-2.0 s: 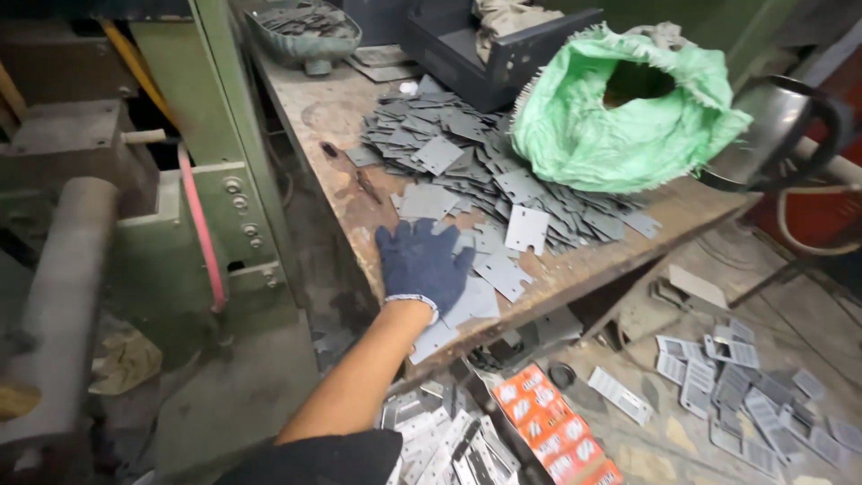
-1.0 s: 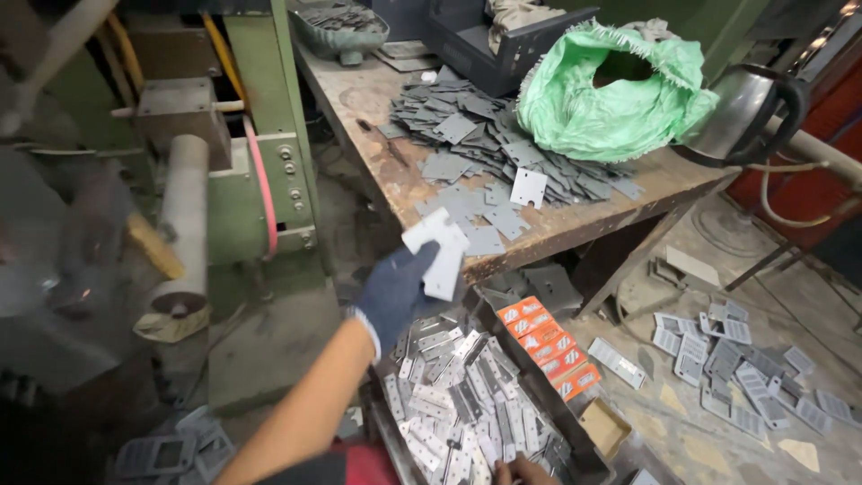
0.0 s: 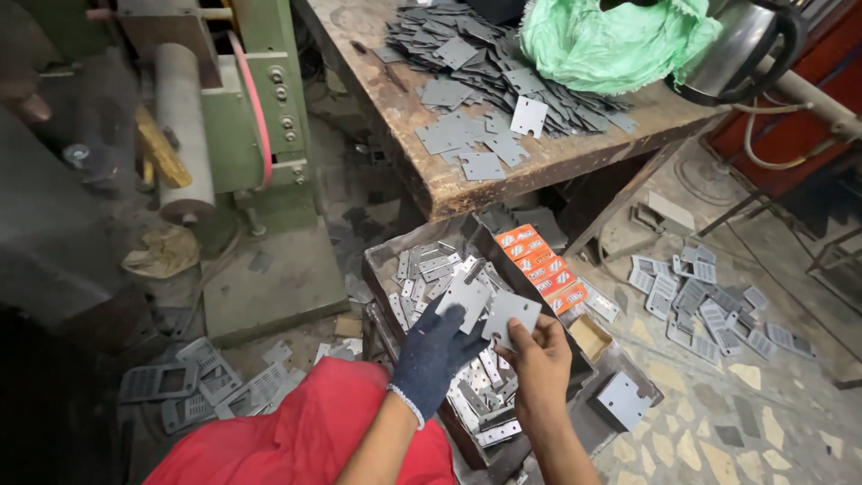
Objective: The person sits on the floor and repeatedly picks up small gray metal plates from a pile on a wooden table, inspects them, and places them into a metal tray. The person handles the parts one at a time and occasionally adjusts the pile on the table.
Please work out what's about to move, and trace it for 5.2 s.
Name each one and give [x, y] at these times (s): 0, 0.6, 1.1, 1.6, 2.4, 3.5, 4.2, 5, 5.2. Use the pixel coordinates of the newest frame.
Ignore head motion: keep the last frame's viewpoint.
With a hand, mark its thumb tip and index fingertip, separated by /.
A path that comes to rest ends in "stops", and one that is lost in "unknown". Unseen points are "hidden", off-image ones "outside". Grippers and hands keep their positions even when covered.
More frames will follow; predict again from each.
stack of gray metal plates: [466, 299] [489, 324] [485, 332] [478, 338] [443, 310] [421, 292] [425, 299] [434, 304] [433, 301]
gray notched metal plate: [508, 150] [508, 150] [508, 150] [508, 150] [508, 150] [508, 150] [508, 150] [518, 153] [475, 198]
left hand: [458, 312]/[461, 295] [476, 333]/[465, 296] [466, 320]/[473, 304] [463, 318]/[465, 298] [429, 267]/[454, 263] [389, 260]/[426, 247] [395, 263]/[443, 263] [409, 262]/[436, 257] [403, 258]/[437, 254]
right hand: [511, 323]/[518, 316] [509, 334]/[512, 314] [517, 318]/[507, 310] [488, 329]/[488, 306] [457, 254]/[454, 251] [426, 304]/[425, 282] [433, 283]/[439, 280] [513, 161]/[532, 145] [493, 188]/[490, 179]

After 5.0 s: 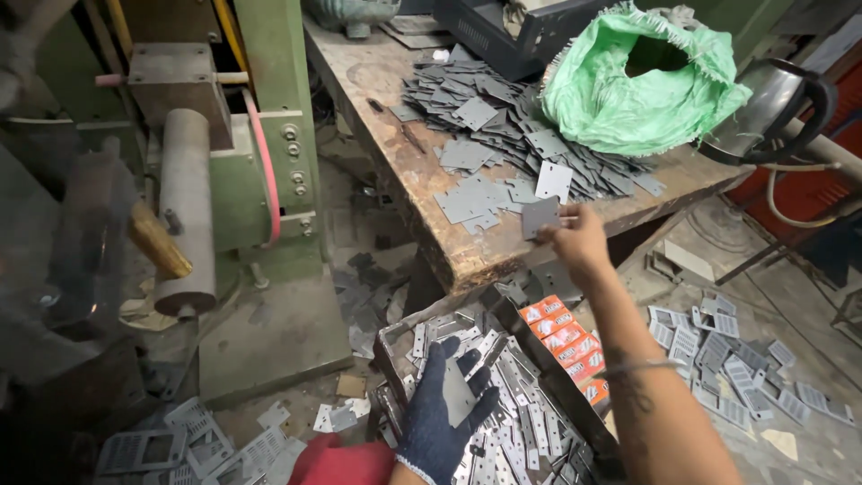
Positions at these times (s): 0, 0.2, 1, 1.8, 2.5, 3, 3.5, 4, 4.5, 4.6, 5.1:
stack of gray metal plates: [458, 392] [457, 390] [454, 384] [466, 399] [460, 388] [459, 393] [459, 391] [460, 394] [466, 390] [465, 384] [444, 345]
gray notched metal plate: [540, 218] [501, 274] hidden hidden hidden hidden hidden hidden hidden hidden hidden
gray notched metal plate: [489, 194] [489, 194] [489, 194] [489, 194] [485, 204] [457, 389] hidden hidden hidden hidden hidden
gray notched metal plate: [481, 221] [481, 221] [481, 221] [481, 221] [481, 221] [481, 221] [472, 218] [460, 391] hidden hidden hidden
gray notched metal plate: hidden hidden hidden hidden hidden [483, 192] [483, 192] [483, 192] [485, 188] [482, 181] [469, 260]
left hand: [433, 350]/[460, 340] [427, 346]/[462, 338] [407, 342]/[462, 329] [446, 362]/[463, 342] [438, 345]/[460, 340] [415, 349]/[463, 342] [427, 347]/[460, 342] [416, 352]/[471, 347] [450, 347]/[467, 338] [449, 341]/[463, 339] [424, 308]/[436, 312]
right hand: [539, 232]/[558, 215] [527, 275]/[524, 266] [446, 210]/[488, 189] [472, 330]/[482, 323] [498, 210]/[502, 206] [470, 316]/[451, 298] [489, 232]/[495, 224] [480, 372]/[472, 378] [486, 199]/[502, 186] [471, 194]/[502, 176] [484, 248]/[476, 246]

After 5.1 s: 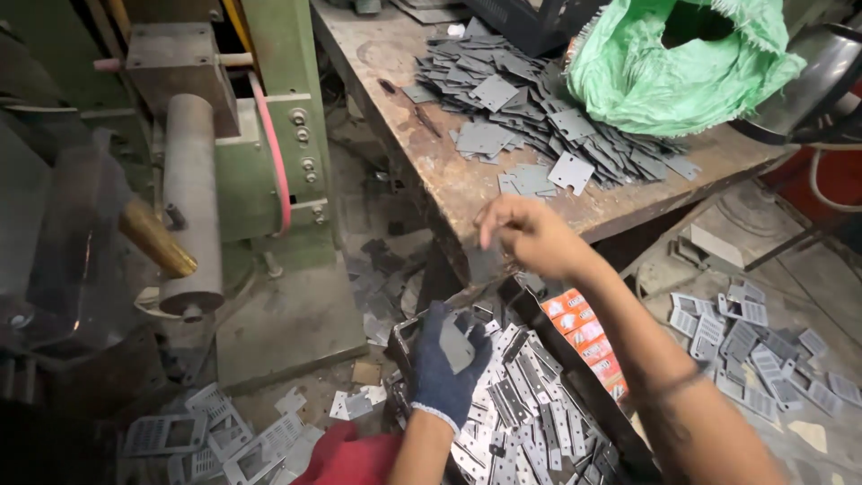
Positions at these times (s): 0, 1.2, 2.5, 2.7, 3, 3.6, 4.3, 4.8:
stack of gray metal plates: [457, 345] [477, 355] [464, 346] [464, 349] [464, 352] [468, 358] [485, 368] [483, 363]
gray notched metal plate: [483, 260] [481, 353] hidden hidden hidden hidden hidden hidden
small bunch of gray metal plates: [528, 182] [528, 182] [507, 229] [510, 235] [520, 213] [511, 330] [491, 309] [488, 362]
left hand: [436, 307]/[448, 310] [465, 338]/[478, 315] [452, 314]/[460, 301] [453, 316]/[459, 303] [452, 319]/[458, 308] [443, 309]/[481, 298] [464, 320]/[499, 324] [442, 313]/[502, 319]
right hand: [499, 244]/[490, 241] [490, 383]/[489, 305] [478, 254]/[492, 200] [502, 266]/[494, 213] [518, 211]/[516, 199] [526, 332]/[519, 316] [502, 305]/[503, 290] [503, 344]/[502, 332]

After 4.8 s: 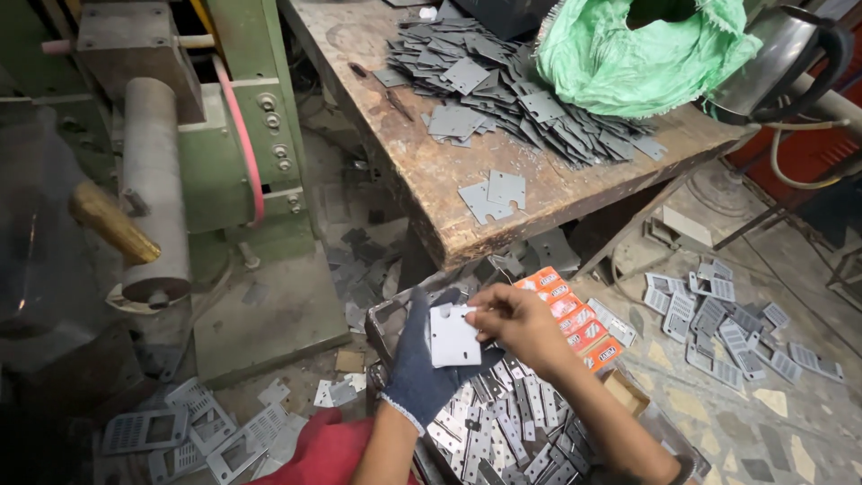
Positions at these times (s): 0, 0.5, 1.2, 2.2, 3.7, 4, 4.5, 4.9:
stack of gray metal plates: [454, 338] [451, 329] [447, 331] [451, 343] [439, 340] [441, 335] [436, 340] [445, 341]
shiny notched metal plate: [506, 189] [506, 189] [478, 219] [459, 315] [462, 324] [455, 321] hidden hidden
left hand: [413, 291]/[472, 294] [424, 291]/[464, 285] [429, 296]/[447, 293] [427, 299]/[460, 297] [434, 310]/[456, 291] [428, 311]/[443, 291] [413, 295]/[449, 284] [420, 299]/[457, 293]
right hand: [473, 319]/[472, 308] [449, 353]/[435, 258] [486, 251]/[470, 218] [473, 304]/[465, 291] [455, 273]/[463, 262] [450, 316]/[457, 300] [446, 300]/[456, 284] [450, 382]/[434, 288]

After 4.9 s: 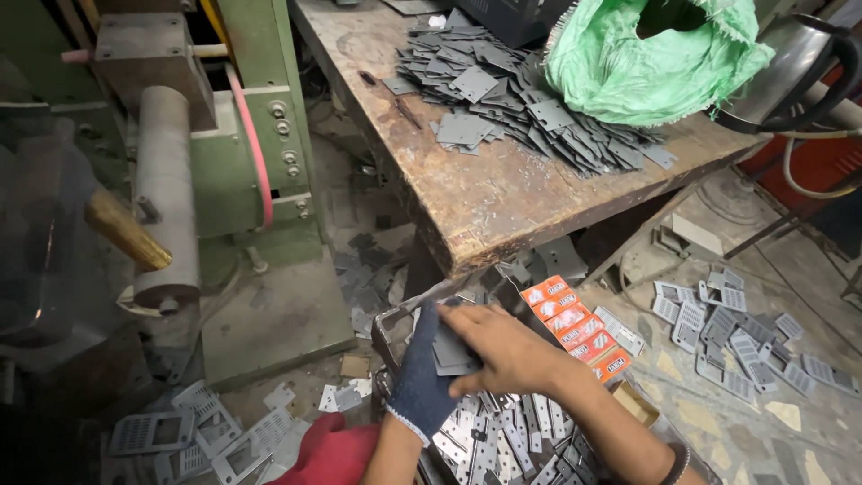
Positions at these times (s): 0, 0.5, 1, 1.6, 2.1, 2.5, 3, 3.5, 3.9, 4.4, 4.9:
stack of gray metal plates: [453, 350] [455, 349] [485, 336] [566, 356] [677, 453] [670, 454] [673, 450] [676, 453] [660, 460] [656, 466] hidden
left hand: [427, 307]/[464, 301] [426, 308]/[467, 308] [476, 346]/[468, 313] [492, 351]/[497, 336] [498, 343]/[502, 336] [501, 347]/[507, 337] [502, 346]/[506, 337] [504, 348]/[507, 339] [503, 350]/[506, 343] [503, 353]/[506, 346] [495, 349]/[502, 347]
right hand: [457, 392]/[441, 297] [457, 378]/[451, 310] [484, 360]/[507, 309] [548, 381]/[565, 330] [650, 463]/[693, 447] [645, 454]/[702, 456] [651, 450]/[687, 461] [647, 455]/[697, 449] outside/[674, 431] outside/[669, 427] [645, 461]/[665, 386]

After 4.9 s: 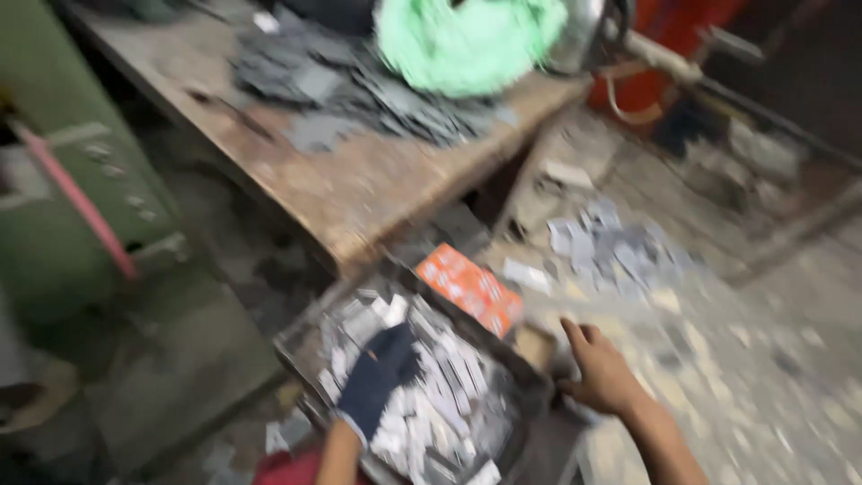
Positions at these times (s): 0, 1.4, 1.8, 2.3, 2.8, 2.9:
handful of gray metal plates: hidden [334, 90] [341, 103] [339, 103] [340, 115] [341, 119]
left hand: [406, 336]/[414, 332] [362, 126]/[354, 79] [352, 110]/[352, 82] [349, 98]/[351, 87] [354, 117]/[351, 100] [357, 119]/[354, 105]
right hand: [560, 387]/[559, 317] [391, 151]/[399, 158] stops

